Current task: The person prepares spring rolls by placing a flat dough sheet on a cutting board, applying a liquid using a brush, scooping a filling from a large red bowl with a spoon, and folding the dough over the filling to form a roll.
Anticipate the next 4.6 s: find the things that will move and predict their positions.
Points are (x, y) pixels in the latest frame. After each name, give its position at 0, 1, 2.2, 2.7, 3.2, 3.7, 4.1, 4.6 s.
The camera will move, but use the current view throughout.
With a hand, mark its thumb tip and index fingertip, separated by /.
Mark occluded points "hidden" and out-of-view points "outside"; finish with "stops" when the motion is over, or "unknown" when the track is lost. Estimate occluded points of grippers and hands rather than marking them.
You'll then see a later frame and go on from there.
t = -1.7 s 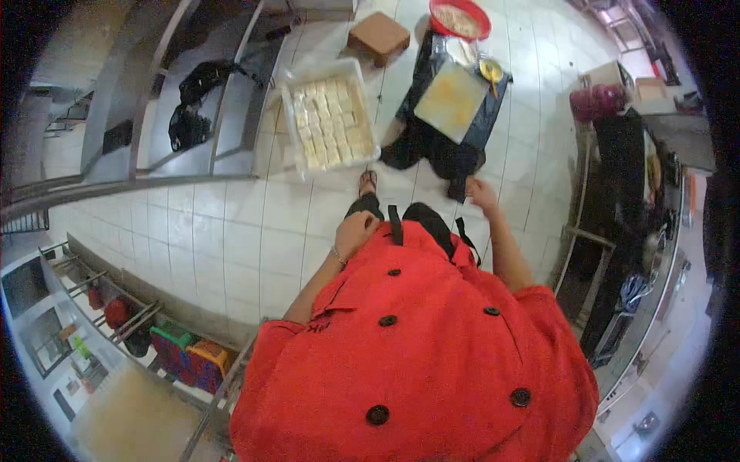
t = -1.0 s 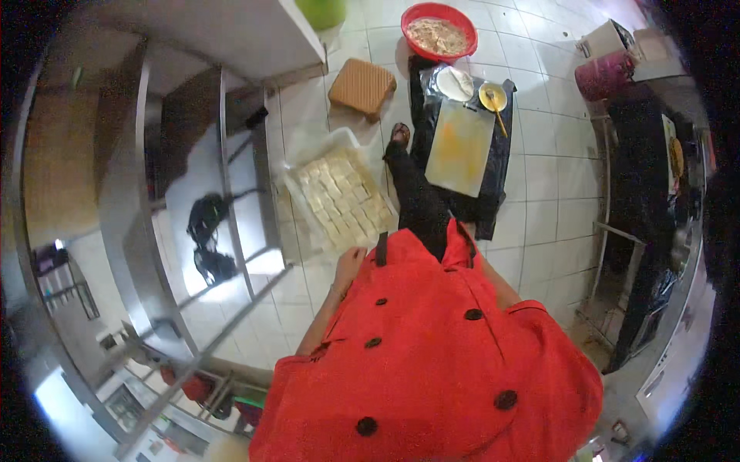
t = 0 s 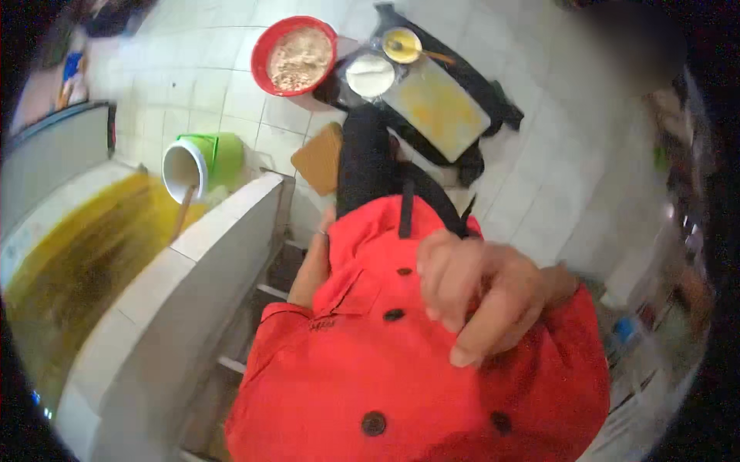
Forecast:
small brown plastic stool: (320, 159) (320, 159) (351, 171) (348, 162) stops
left hand: (343, 199)/(340, 197) (270, 156)/(269, 151) (348, 169)/(349, 162) (347, 139)/(348, 127) (314, 112)/(314, 101) (324, 110)/(325, 100) (354, 91)/(355, 80) (364, 72)/(362, 63)
right hand: (481, 374)/(471, 364) (460, 258)/(456, 258) (390, 157)/(401, 146) (380, 152)/(390, 141) (380, 169)/(388, 161) (399, 163)/(405, 153) (394, 106)/(394, 101) (382, 102)/(384, 99)

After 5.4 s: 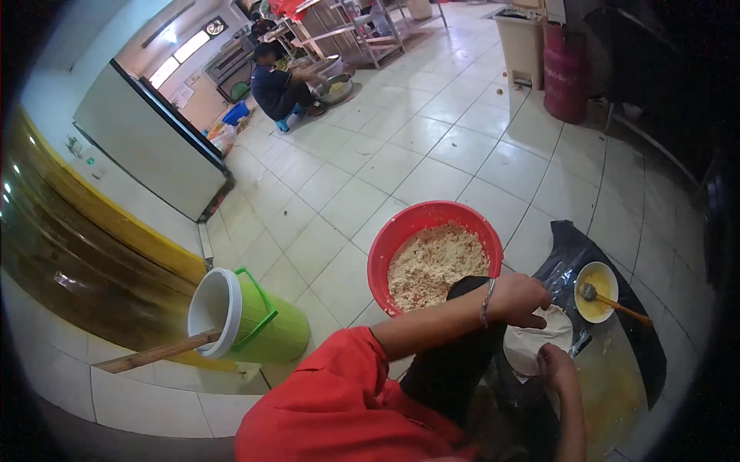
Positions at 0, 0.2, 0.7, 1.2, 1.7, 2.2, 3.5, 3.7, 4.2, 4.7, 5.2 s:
yellow-handled pastry brush: (616, 306) (616, 306) (616, 306) (616, 306) (616, 306) (616, 306) (639, 309) (637, 315) (616, 339) (623, 419) (618, 433)
round white dough sheet: (536, 338) (536, 337) (539, 329) (589, 290) (642, 384) (606, 400) stops
left hand: (541, 327)/(543, 308) (549, 329)/(558, 310) (550, 313)/(554, 297) (598, 278)/(599, 269) (638, 359)/(637, 348) (565, 387)/(574, 387) (524, 404)/(524, 398) (521, 403)/(522, 398) (513, 401)/(518, 395) (519, 391)/(529, 385) (575, 397)/(592, 391)
right hand: (543, 359)/(546, 356) (552, 344)/(555, 343) (562, 321)/(572, 308) (603, 311)/(607, 313) (647, 405)/(656, 391) (594, 439)/(602, 426) (631, 311)/(638, 301) (634, 315)/(641, 309) (614, 339)/(620, 333) (620, 423)/(626, 419) (620, 433)/(625, 429)

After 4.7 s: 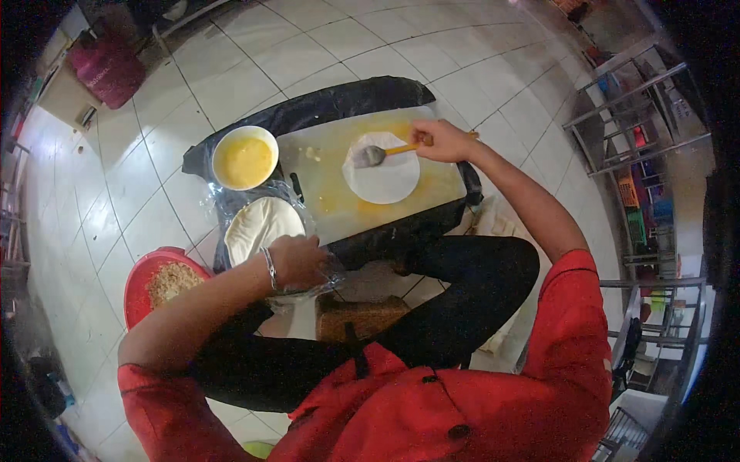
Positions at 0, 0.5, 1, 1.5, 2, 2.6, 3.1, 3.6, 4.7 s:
yellow-handled pastry brush: (414, 147) (429, 151) (446, 142) (439, 145) (434, 127) (458, 152) (444, 136) (430, 129) (262, 157)
round white dough sheet: (261, 230) (261, 230) (261, 230) (261, 230) (261, 230) (261, 230) (261, 230) (261, 230) (268, 250)
left hand: (321, 277)/(320, 261) (358, 204)/(361, 182) (386, 210)/(387, 190) (388, 222)/(386, 197) (393, 227)/(387, 198) (362, 188)/(348, 163) (369, 194)/(348, 166) (370, 194)/(349, 166) (262, 228)/(255, 205)
right hand: (416, 152)/(415, 143) (431, 149)/(428, 143) (441, 144)/(440, 137) (434, 148)/(433, 141) (425, 131)/(426, 128) (448, 152)/(450, 150) (431, 139)/(431, 137) (423, 130)/(423, 126) (269, 196)/(265, 186)

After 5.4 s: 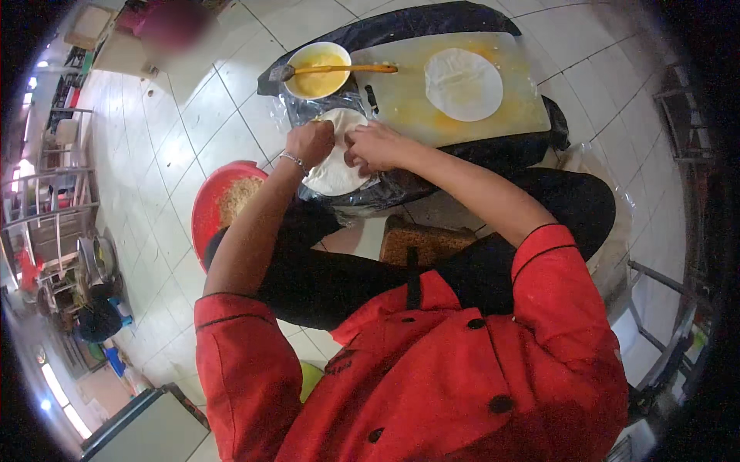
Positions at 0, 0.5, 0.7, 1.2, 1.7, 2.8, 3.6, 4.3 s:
round white dough sheet: (338, 154) (340, 151) (343, 148) (336, 151) (336, 151) (485, 101) (464, 90) (459, 84)
left hand: (330, 136)/(324, 137) (340, 155)/(327, 155) (349, 167)/(334, 161) (328, 159)/(320, 159) (322, 147)/(312, 141) (457, 93)/(454, 96) (434, 66)/(431, 66) (369, 171)/(372, 160)
right hand: (365, 174)/(357, 165) (357, 163)/(354, 160) (356, 154)/(352, 152) (345, 150)/(344, 144) (338, 141)/(338, 133) (505, 90)/(504, 85) (471, 63)/(473, 59) (432, 57)/(432, 50)

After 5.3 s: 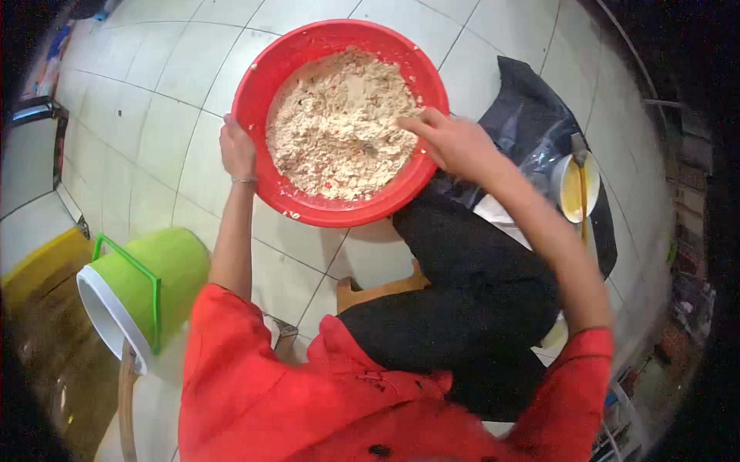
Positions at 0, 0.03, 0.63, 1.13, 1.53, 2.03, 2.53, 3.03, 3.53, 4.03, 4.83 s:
metal spoon: (376, 147) (376, 147) (361, 144) (344, 121) (378, 153) (375, 181) (324, 134) (466, 99) (588, 302) (571, 293) (615, 185)
large red bowl of filling: (340, 122) (343, 123) (349, 126) (349, 126) (349, 129) (349, 129) (349, 127) (347, 118) (307, 94) (300, 84) (337, 113)
left hand: (223, 120)/(237, 123) (226, 118)/(238, 123) (240, 113)/(242, 128) (241, 112)/(242, 129) (240, 113)/(242, 131) (240, 113)/(241, 129) (238, 115)/(243, 130) (255, 119)/(245, 115) (236, 118)/(226, 97) (229, 97)/(218, 105) (239, 108)/(233, 120)
right hand: (432, 149)/(413, 127) (423, 142)/(400, 124) (380, 146)/(383, 148) (363, 122)/(368, 124) (393, 154)/(397, 156) (385, 179)/(389, 180) (345, 131)/(349, 134) (484, 111)/(474, 122) (586, 313)/(577, 312) (566, 312)/(568, 312) (609, 214)/(610, 202)

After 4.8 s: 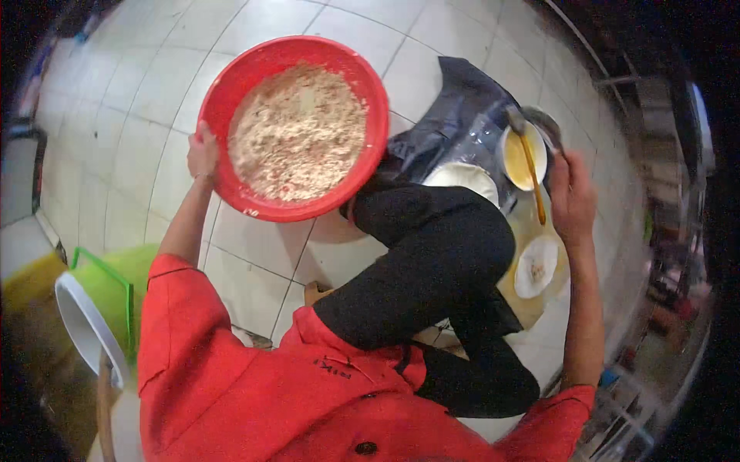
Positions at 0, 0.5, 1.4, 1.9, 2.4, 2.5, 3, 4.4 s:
metal spoon: (548, 129) (297, 167) (308, 187) (298, 188) (291, 193) (284, 196) (369, 81) (527, 277)
left hand: (204, 123)/(198, 137) (207, 123)/(210, 142) (209, 123)/(211, 142) (209, 123)/(210, 142) (208, 123)/(211, 142) (207, 124)/(211, 142) (214, 139)/(203, 126) unknown
right hand: (553, 162)/(551, 152) (324, 150)/(324, 151) (327, 179)/(331, 179) (320, 183)/(320, 180) (305, 196)/(312, 195) (297, 196)/(307, 198) (390, 103)/(389, 118) (529, 296)/(532, 294)

